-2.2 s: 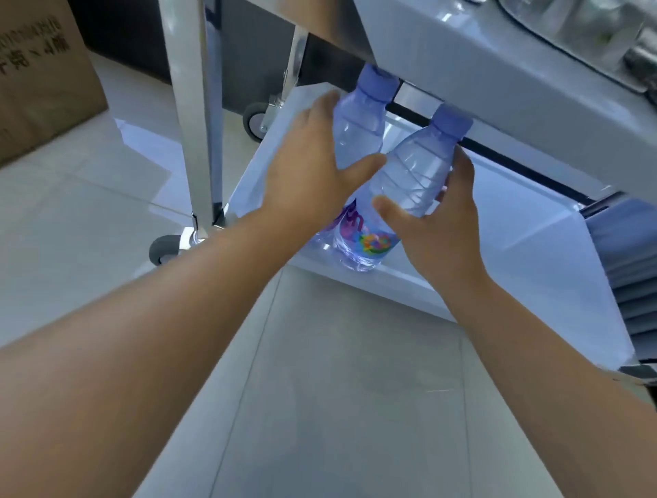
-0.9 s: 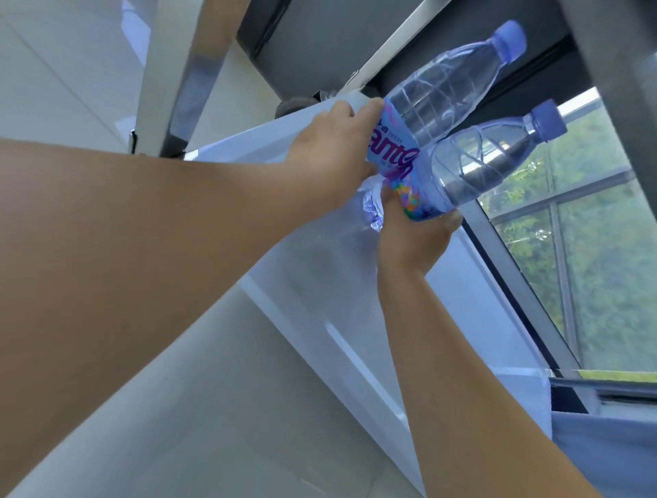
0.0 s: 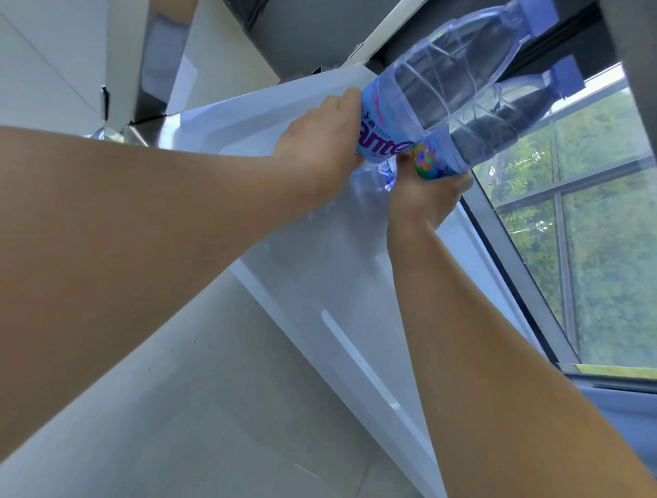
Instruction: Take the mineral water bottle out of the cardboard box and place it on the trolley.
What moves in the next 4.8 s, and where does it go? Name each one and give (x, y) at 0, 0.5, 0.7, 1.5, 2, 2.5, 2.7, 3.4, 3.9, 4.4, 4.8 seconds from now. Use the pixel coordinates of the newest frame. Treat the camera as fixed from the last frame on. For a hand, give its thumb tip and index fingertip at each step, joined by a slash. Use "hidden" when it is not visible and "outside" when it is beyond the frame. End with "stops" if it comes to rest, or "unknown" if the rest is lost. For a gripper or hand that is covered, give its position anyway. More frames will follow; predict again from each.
clear water bottle with blue label: (436, 87) (433, 85) (435, 86) (434, 72) (445, 56) (445, 59) (446, 59) (400, 97) stops
clear water bottle with blue label: (483, 128) (486, 117) (486, 118) (473, 103) (473, 103) (473, 103) (473, 103) (473, 103) hidden hidden hidden
left hand: (363, 152)/(351, 109) (362, 145)/(352, 103) (365, 140)/(352, 100) (321, 155)/(307, 140) (328, 153)/(315, 139) (326, 155)/(311, 142) (326, 155)/(312, 141) outside unknown
right hand: (398, 146)/(447, 160) (410, 139)/(454, 153) (412, 136)/(450, 154) (346, 102)/(372, 125) (367, 77)/(395, 111) (369, 100)/(390, 119) (372, 100)/(392, 119) (99, 157)/(145, 141) unknown

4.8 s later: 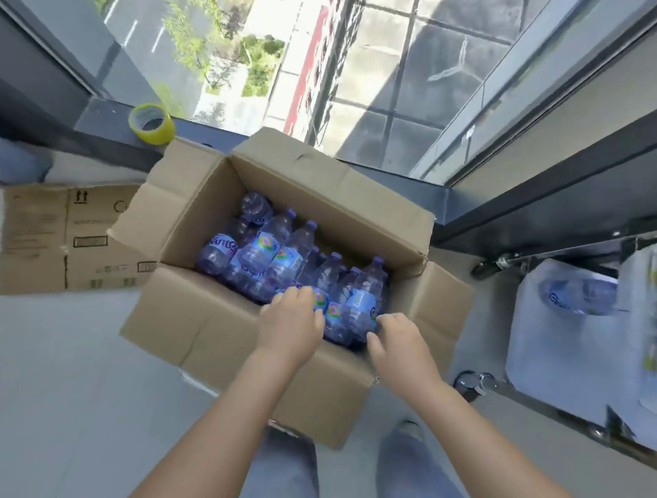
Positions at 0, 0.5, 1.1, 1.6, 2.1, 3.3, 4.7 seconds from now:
clear water bottle with blue label: (364, 298) (365, 293) (340, 290) (417, 381) outside outside outside
clear water bottle with blue label: (291, 258) (300, 246) (312, 282) (362, 361) outside outside (627, 410)
left hand: (321, 299)/(312, 288) (314, 252)/(299, 224) (324, 287)/(315, 256) (399, 393)/(359, 326) outside outside (614, 433)/(593, 411)
right hand: (372, 327)/(376, 324) (358, 277)/(382, 278) (324, 281)/(357, 271) (385, 386)/(434, 350) outside outside (626, 445)/outside

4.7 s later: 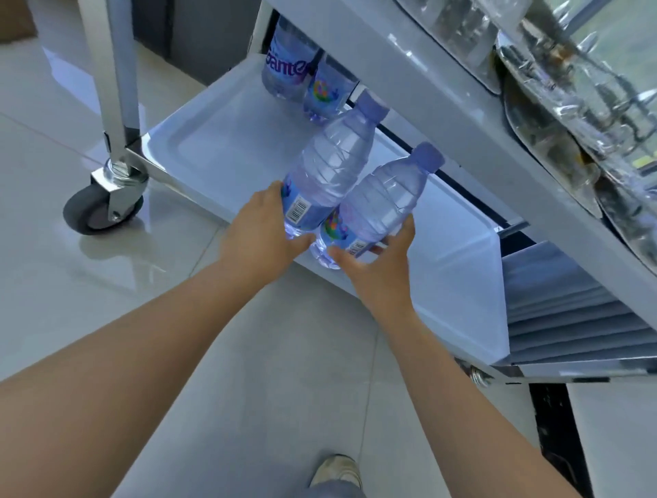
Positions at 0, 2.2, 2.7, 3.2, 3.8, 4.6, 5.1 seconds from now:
clear water bottle with blue label: (378, 205) (374, 108) (373, 95) (374, 100) stops
clear water bottle with blue label: (328, 169) hidden (290, 165) (282, 159) (346, 153) (394, 146) (407, 123)
right hand: (326, 244)/(383, 199) (329, 144)/(364, 145) (328, 130)/(364, 130) (324, 137)/(326, 154) (327, 148)/(333, 153) (350, 174)/(377, 170) (365, 148)/(394, 150)

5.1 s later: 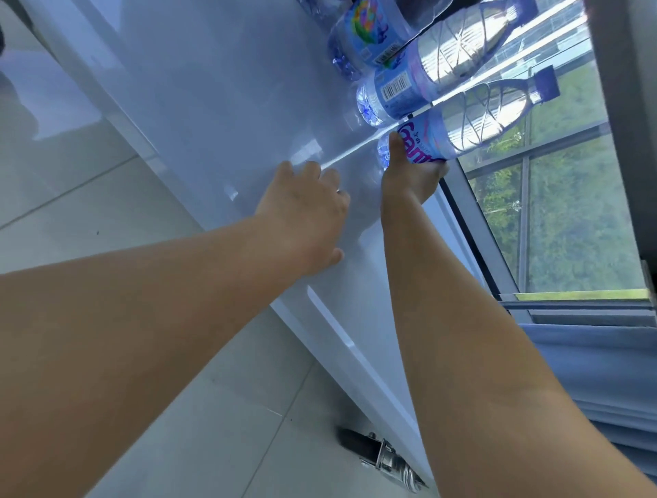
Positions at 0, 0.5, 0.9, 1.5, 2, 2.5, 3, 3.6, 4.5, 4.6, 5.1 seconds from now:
right hand: (392, 132)/(424, 154) (386, 142)/(418, 157) (373, 151)/(403, 156) unknown

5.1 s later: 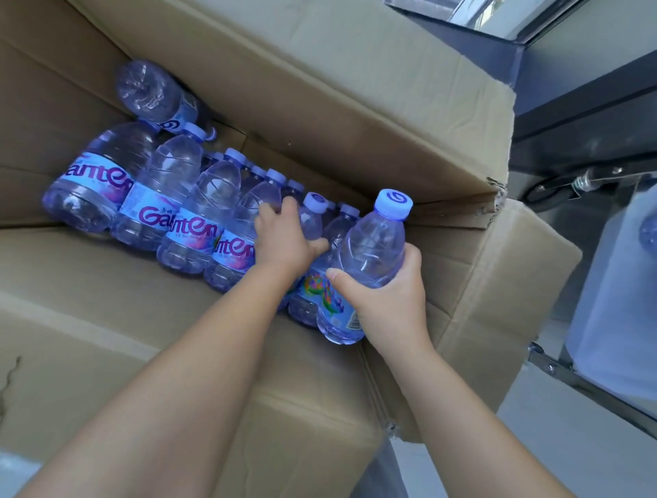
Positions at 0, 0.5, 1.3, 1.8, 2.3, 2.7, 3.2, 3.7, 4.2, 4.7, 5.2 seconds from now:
clear water bottle with blue label: (363, 269) (460, 450) hidden outside outside outside outside outside outside outside outside
clear water bottle with blue label: (303, 241) (284, 355) hidden outside outside outside outside outside outside stops
left hand: (324, 238)/(295, 211) (347, 344)/(273, 277) unknown
right hand: (328, 272)/(373, 243) (372, 436)/(467, 365) unknown

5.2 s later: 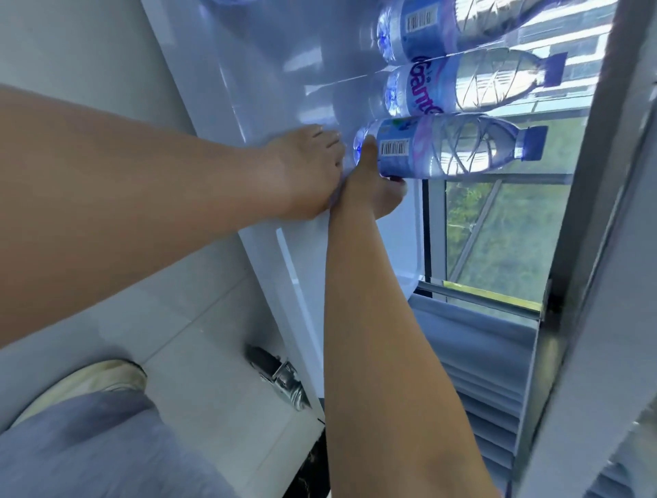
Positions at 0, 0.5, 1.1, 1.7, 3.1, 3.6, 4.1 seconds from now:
clear water bottle with blue label: (447, 146) (463, 149) stops
clear water bottle with blue label: outside outside outside outside (458, 216) (459, 200) (458, 197)
left hand: (340, 171)/(333, 153) (335, 185)/(352, 142) (336, 186)/(352, 145) (183, 27)/(172, 43) (374, 236)/(412, 211) (381, 227)/(419, 201) (375, 223)/(397, 192)
right hand: (360, 138)/(374, 163) (391, 134)/(393, 157) (396, 141)/(396, 159) outside (430, 192)/(447, 215) (424, 179)/(439, 204) (428, 174)/(440, 201)

